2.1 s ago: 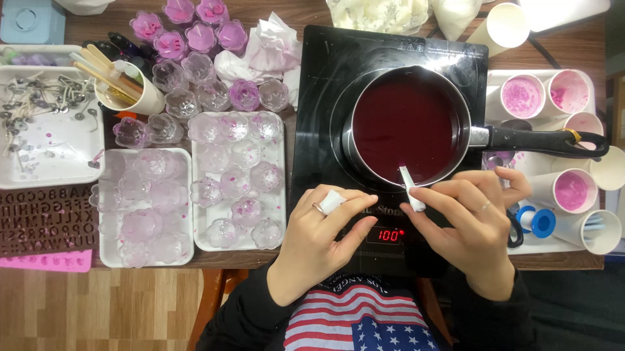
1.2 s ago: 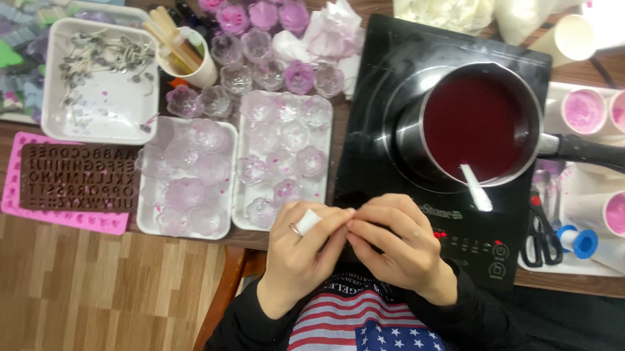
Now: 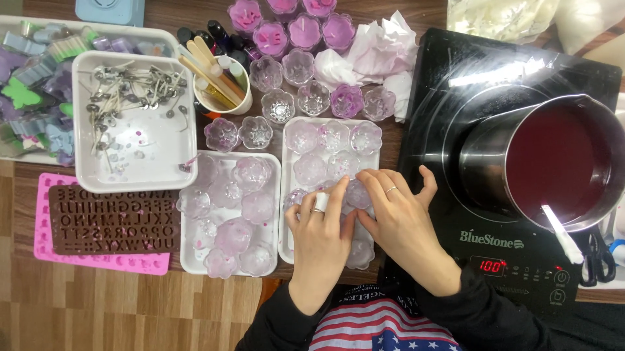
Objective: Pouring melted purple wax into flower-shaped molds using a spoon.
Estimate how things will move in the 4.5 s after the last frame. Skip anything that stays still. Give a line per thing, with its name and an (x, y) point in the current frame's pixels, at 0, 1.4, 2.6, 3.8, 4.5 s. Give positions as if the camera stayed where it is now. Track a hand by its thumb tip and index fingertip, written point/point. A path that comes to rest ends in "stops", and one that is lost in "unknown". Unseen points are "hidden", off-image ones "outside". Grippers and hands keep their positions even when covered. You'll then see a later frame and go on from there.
long metal spoon: (558, 228) (558, 228) (606, 197) (605, 186) (590, 204)
clear flower-shaped mold: (357, 193) (532, 254) (505, 224) (498, 223) (502, 228)
left hand: (352, 214)/(345, 177) (528, 260)/(533, 227) (502, 238)/(506, 197) (496, 242)/(500, 196) (496, 241)/(506, 206)
right hand: (358, 211)/(360, 175) (537, 277)/(564, 242) outside (621, 198)/outside outside

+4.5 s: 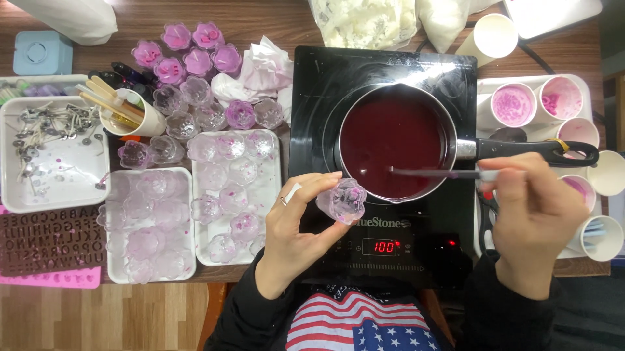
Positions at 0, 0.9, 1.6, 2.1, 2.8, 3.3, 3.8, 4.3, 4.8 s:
long metal spoon: (435, 174) (484, 176) (473, 199) (462, 207) (465, 206) (455, 208) (481, 196) (480, 158) (459, 166)
clear flower-shaped mold: (344, 200) (363, 177) (376, 170) (377, 174) (376, 175) (379, 176) (366, 183) (353, 194) (345, 192)
left hand: (353, 214)/(336, 179) (372, 197)/(357, 153) (390, 191)/(371, 146) (388, 196)/(371, 147) (379, 193)/(372, 151) (383, 196)/(376, 153) (376, 199)/(356, 154) (366, 212)/(347, 167) (360, 212)/(337, 166)
right hand: (506, 163)/(488, 167) (614, 238)/(587, 213) outside/(595, 226) (616, 276)/(578, 240) (621, 282)/(586, 244) (596, 281)/(570, 244) outside/(579, 230) (600, 190)/(569, 188) (533, 171)/(515, 173)

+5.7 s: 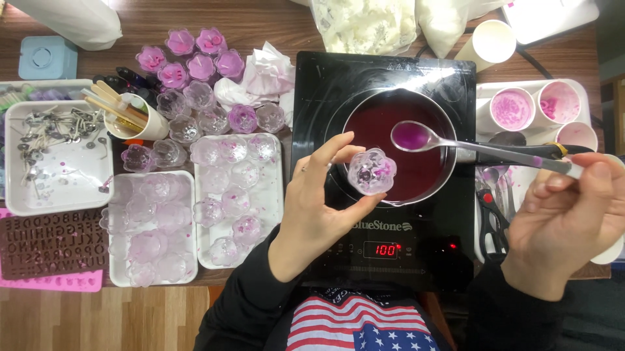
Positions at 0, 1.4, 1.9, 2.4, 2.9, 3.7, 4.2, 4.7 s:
long metal spoon: (478, 148) (450, 172) (441, 163) (473, 161) (467, 204) (453, 154) (454, 169) (436, 165)
clear flower-shaped mold: (371, 173) (351, 184) (354, 181) (377, 172) (378, 170) (359, 171) (356, 175) (353, 172)
left hand: (379, 195)/(348, 133) (363, 208)/(313, 149) (364, 204)/(318, 148) (386, 195)/(348, 132) (386, 194)/(348, 134) (368, 198)/(322, 137) (346, 201)/(330, 126) (345, 199)/(322, 129)
right hand: (588, 171)/(565, 180) (532, 181)/(513, 186) (526, 167)/(512, 176) (595, 170)/(568, 179) (591, 246)/(577, 234) (548, 172)/(519, 173) (523, 171)/(496, 175) (518, 163)/(495, 168)

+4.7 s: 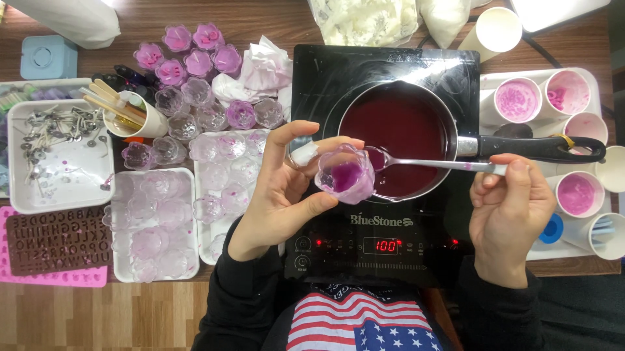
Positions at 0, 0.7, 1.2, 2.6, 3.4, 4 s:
long metal spoon: (435, 164) (487, 141) (463, 179) (431, 160) (473, 160) (454, 208)
clear flower-shaped mold: (346, 175) (370, 162) (370, 162) (347, 178) (371, 169) (370, 170)
left hand: (337, 203)/(313, 131) (379, 186)/(342, 128) (379, 185)/(343, 128) (359, 202)/(310, 155) (383, 191)/(342, 142) (380, 193)/(336, 145)
right hand: (519, 161)/(495, 166) (610, 158)/(577, 168) (595, 205)/(551, 203) (519, 155)/(497, 164) (598, 162)/(565, 174) (562, 230)/(565, 226)

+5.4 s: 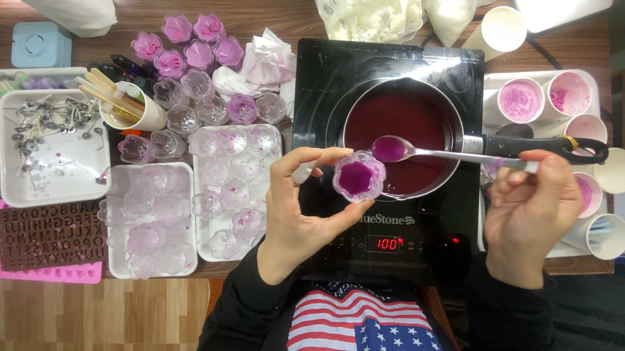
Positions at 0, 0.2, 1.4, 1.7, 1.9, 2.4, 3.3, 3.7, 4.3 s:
long metal spoon: (451, 155) (477, 143) (487, 170) (463, 151) (451, 161) (452, 151) (466, 170) (468, 182) (463, 155)
clear flower-shaped mold: (358, 176) (372, 175) (379, 169) (376, 169) (374, 168) (373, 171) (383, 163) (379, 165) (378, 167)
left hand: (367, 202)/(318, 151) (382, 199)/(338, 147) (390, 191)/(349, 137) (386, 193)/(345, 142) (384, 192)/(343, 140) (382, 193)/(338, 142) (392, 186)/(354, 134) (388, 187)/(349, 137) (387, 189)/(348, 138)
right hand: (551, 162)/(526, 172) (592, 147)/(558, 158) (611, 188)/(576, 197) (569, 168)/(532, 176) (537, 162)/(510, 171) (543, 154)/(522, 166) (596, 179)/(556, 186) (622, 215)/(581, 198) (544, 158)/(518, 167)

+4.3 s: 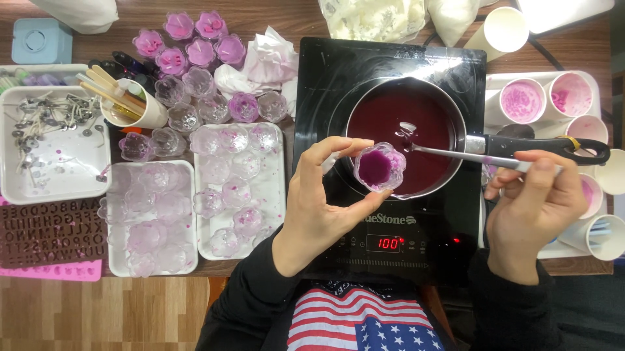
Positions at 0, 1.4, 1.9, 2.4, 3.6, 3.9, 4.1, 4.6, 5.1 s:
long metal spoon: (464, 156) (464, 186) (449, 213) (441, 219) (446, 153) (424, 179) (405, 163) (436, 180) (444, 149)
clear flower-shaped mold: (379, 168) (382, 167) (381, 167) (382, 169) (356, 167) (357, 174) stops
left hand: (388, 190)/(349, 139) (391, 188)/(356, 137) (390, 187)/(359, 139) (392, 185)/(366, 141) (368, 192)/(315, 140) (367, 198)/(314, 142) (366, 199)/(316, 143) (361, 200)/(323, 140) (364, 201)/(319, 145)
right hand: (545, 159)/(519, 169) outside/(584, 214) (506, 276)/(542, 282) (491, 288)/(504, 288) (502, 167)/(493, 169) (461, 177)/(460, 178) (427, 175)/(428, 170) (459, 173)/(460, 177) (454, 159)/(459, 159)

